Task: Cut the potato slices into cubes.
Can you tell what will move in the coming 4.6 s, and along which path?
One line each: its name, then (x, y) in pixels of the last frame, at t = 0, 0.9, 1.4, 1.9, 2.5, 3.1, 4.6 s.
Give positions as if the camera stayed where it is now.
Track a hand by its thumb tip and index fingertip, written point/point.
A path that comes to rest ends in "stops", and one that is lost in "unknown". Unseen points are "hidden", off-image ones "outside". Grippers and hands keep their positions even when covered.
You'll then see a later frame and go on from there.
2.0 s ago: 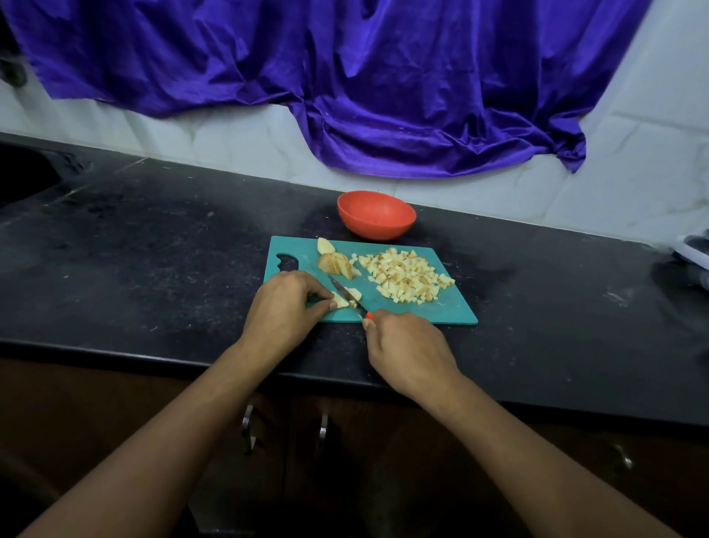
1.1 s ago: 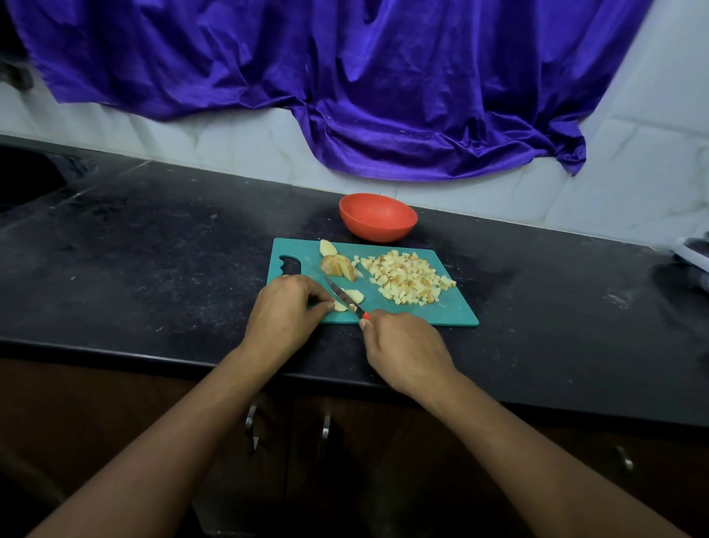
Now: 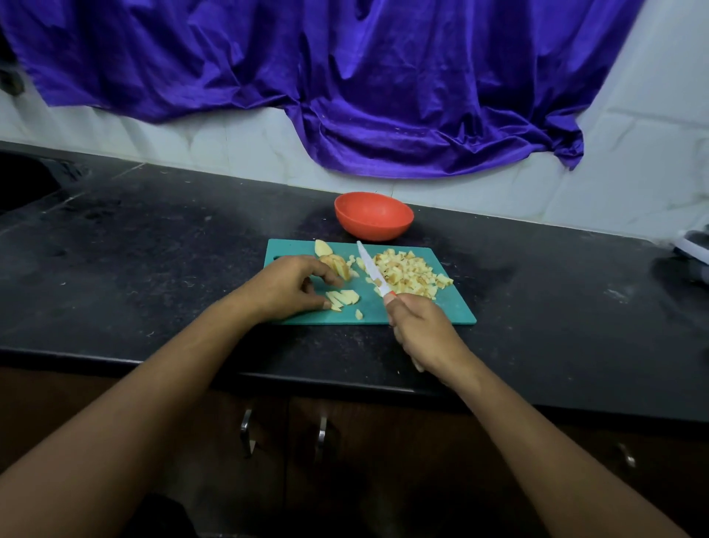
small knife with red handle: (374, 273) (370, 280) (366, 294) (353, 301) (365, 291) (381, 276) (362, 300)
left hand: (329, 306)/(341, 285) (340, 297)/(335, 281) (340, 297)/(328, 275) (331, 298)/(329, 279) (344, 295)/(334, 274) (360, 314)/(363, 295) (333, 297)/(334, 287)
right hand: (385, 291)/(389, 322) (377, 295)/(383, 327) (371, 309)/(380, 329) (358, 311)/(367, 321) (370, 303)/(377, 323) (388, 293)/(391, 325) (368, 311)/(376, 332)

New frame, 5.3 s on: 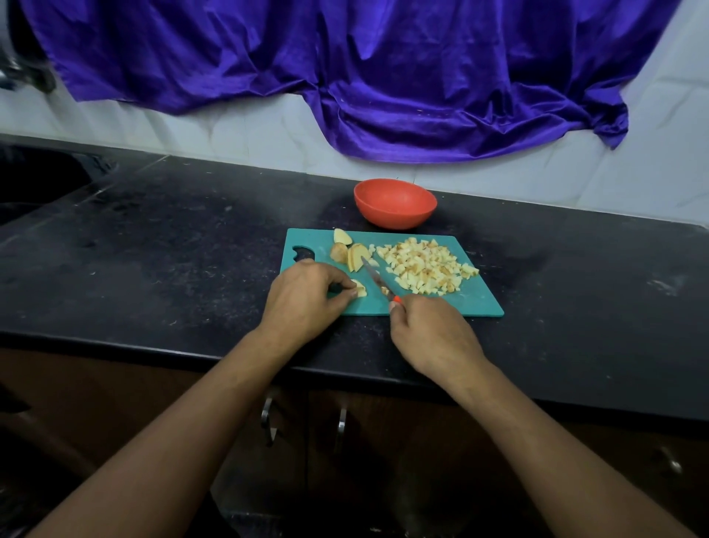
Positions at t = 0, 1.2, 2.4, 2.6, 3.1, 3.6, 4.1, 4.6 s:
small knife with red handle: (383, 285) (358, 296) (354, 291) (353, 291) (350, 295) (370, 283) (347, 299) (404, 281)
partly cut potato slice: (358, 288) (351, 291) (349, 291) (348, 290) (344, 292) (343, 293) (345, 293) (387, 274)
left hand: (357, 288)/(351, 280) (349, 288)/(344, 285) (342, 289)/(341, 284) (341, 290)/(340, 288) (341, 292)/(335, 290) (340, 287)/(337, 284) (313, 274)/(321, 260) (318, 277)/(326, 269)
right hand: (388, 298)/(396, 318) (367, 306)/(377, 317) (363, 304)/(375, 323) (363, 306)/(373, 322) (360, 307)/(372, 317) (379, 299)/(387, 319) (359, 312)/(375, 330) (413, 293)/(423, 317)

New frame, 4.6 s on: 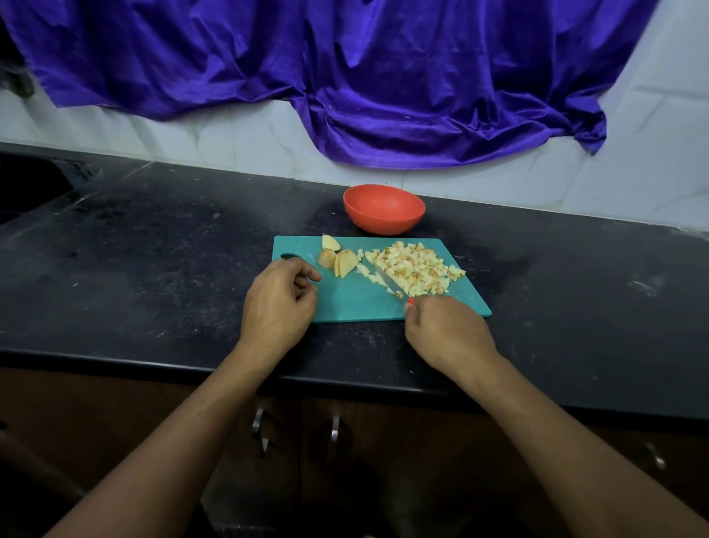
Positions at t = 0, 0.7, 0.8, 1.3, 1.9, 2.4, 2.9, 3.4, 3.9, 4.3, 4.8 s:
small knife with red handle: (394, 286) (386, 278) (387, 279) (386, 279) (384, 280) (382, 283) (384, 278) (416, 258) (405, 265) (382, 281) (386, 283)
half-moon potato slice: (348, 263) (355, 262) (356, 263) (348, 262) (345, 291) (344, 300) stops
left hand: (309, 284)/(317, 276) (358, 260)/(350, 252) (353, 258)/(350, 252) (340, 255)/(345, 247) (342, 288)/(344, 262) (337, 288)/(335, 283) (381, 290)/(370, 271) (394, 270)/(387, 277) (351, 272)/(359, 264) (345, 300)/(338, 293) (344, 303)/(337, 289)
right hand: (404, 298)/(414, 322) (396, 295)/(404, 312) (397, 296)/(404, 313) (396, 295)/(403, 309) (396, 298)/(403, 312) (393, 300)/(402, 316) (395, 298)/(404, 322) (420, 285)/(418, 312) (411, 289)/(415, 315) (396, 294)/(405, 318) (399, 299)/(411, 325)

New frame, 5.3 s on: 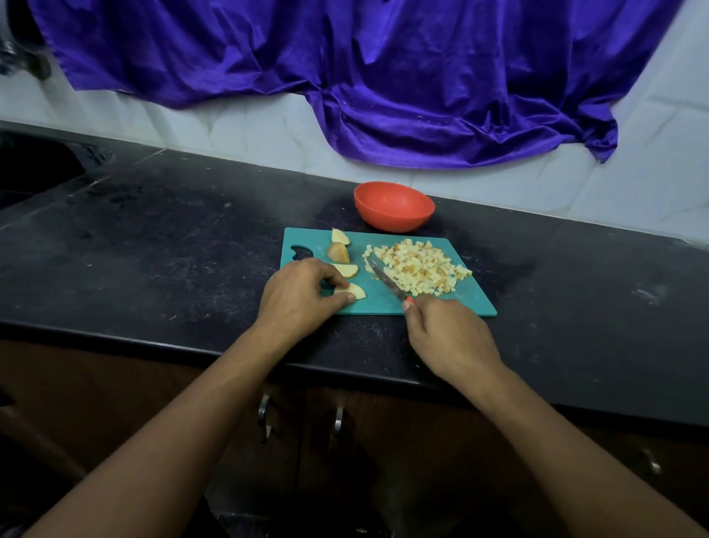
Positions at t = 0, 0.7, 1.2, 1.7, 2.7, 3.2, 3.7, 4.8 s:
small knife with red handle: (393, 286) (373, 296) (380, 288) (373, 295) (372, 296) (363, 298) (365, 296) (358, 298)
right hand: (404, 297)/(413, 323) (381, 305)/(390, 326) (386, 297)/(394, 316) (379, 303)/(388, 322) (380, 309)/(387, 326) (373, 314)/(381, 320) (372, 307)/(380, 323) (368, 309)/(376, 323)

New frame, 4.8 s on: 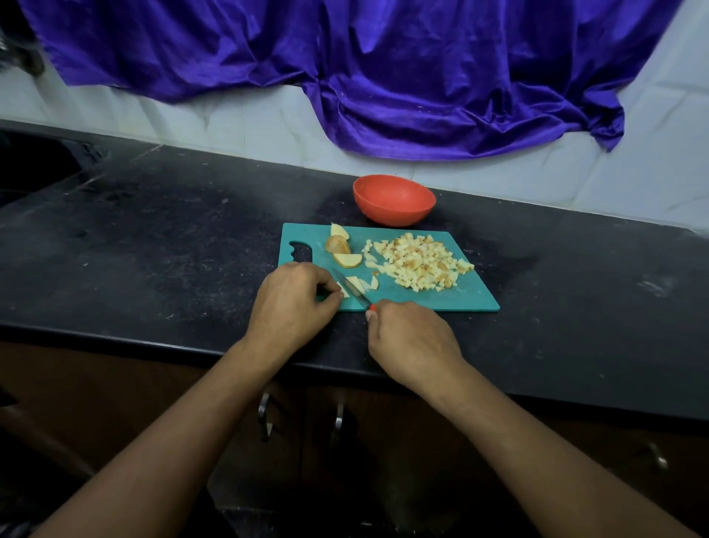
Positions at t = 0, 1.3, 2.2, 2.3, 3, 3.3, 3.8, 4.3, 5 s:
small knife with red handle: (358, 294) (364, 284) (383, 290) (388, 283) (392, 270) stops
left hand: (340, 289)/(339, 283) (341, 290)/(337, 285) (338, 289)/(340, 279) (330, 286)/(340, 276) (336, 297)/(367, 284) (340, 296)/(362, 281) (359, 292)/(357, 267) (356, 280)/(356, 274) (342, 278)/(355, 266)
right hand: (367, 305)/(376, 319) (372, 298)/(380, 327) (391, 299)/(403, 319) (395, 295)/(406, 317) (404, 293)/(409, 311) stops

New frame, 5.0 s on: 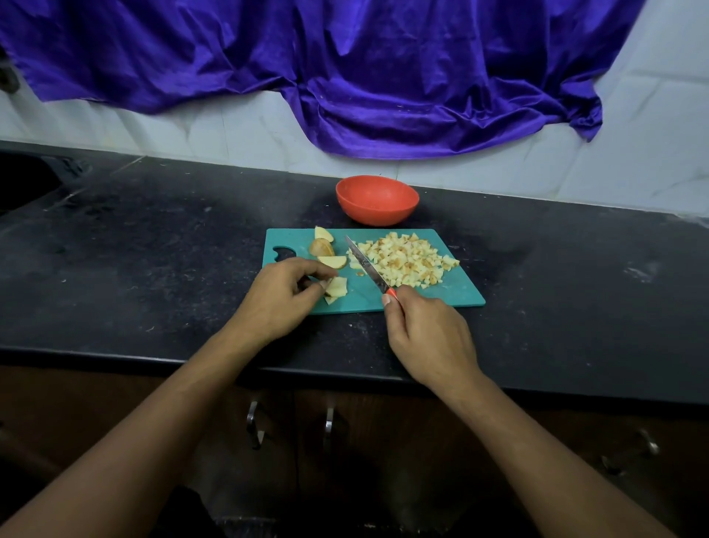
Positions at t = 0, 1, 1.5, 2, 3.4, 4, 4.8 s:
small knife with red handle: (373, 273) (373, 272) (373, 272) (373, 277) (351, 298) (362, 287) (343, 297)
left hand: (325, 281)/(337, 269) (328, 283)/(331, 278) (335, 300)/(340, 285) (348, 290)/(338, 278) (343, 290)/(335, 283) (341, 292)/(334, 282) (335, 291)/(331, 286)
right hand: (386, 294)/(394, 313) (386, 294)/(394, 313) (384, 293)/(392, 312) (383, 294)/(390, 313) (364, 325)/(372, 320) (367, 298)/(375, 321) (350, 310)/(360, 319)

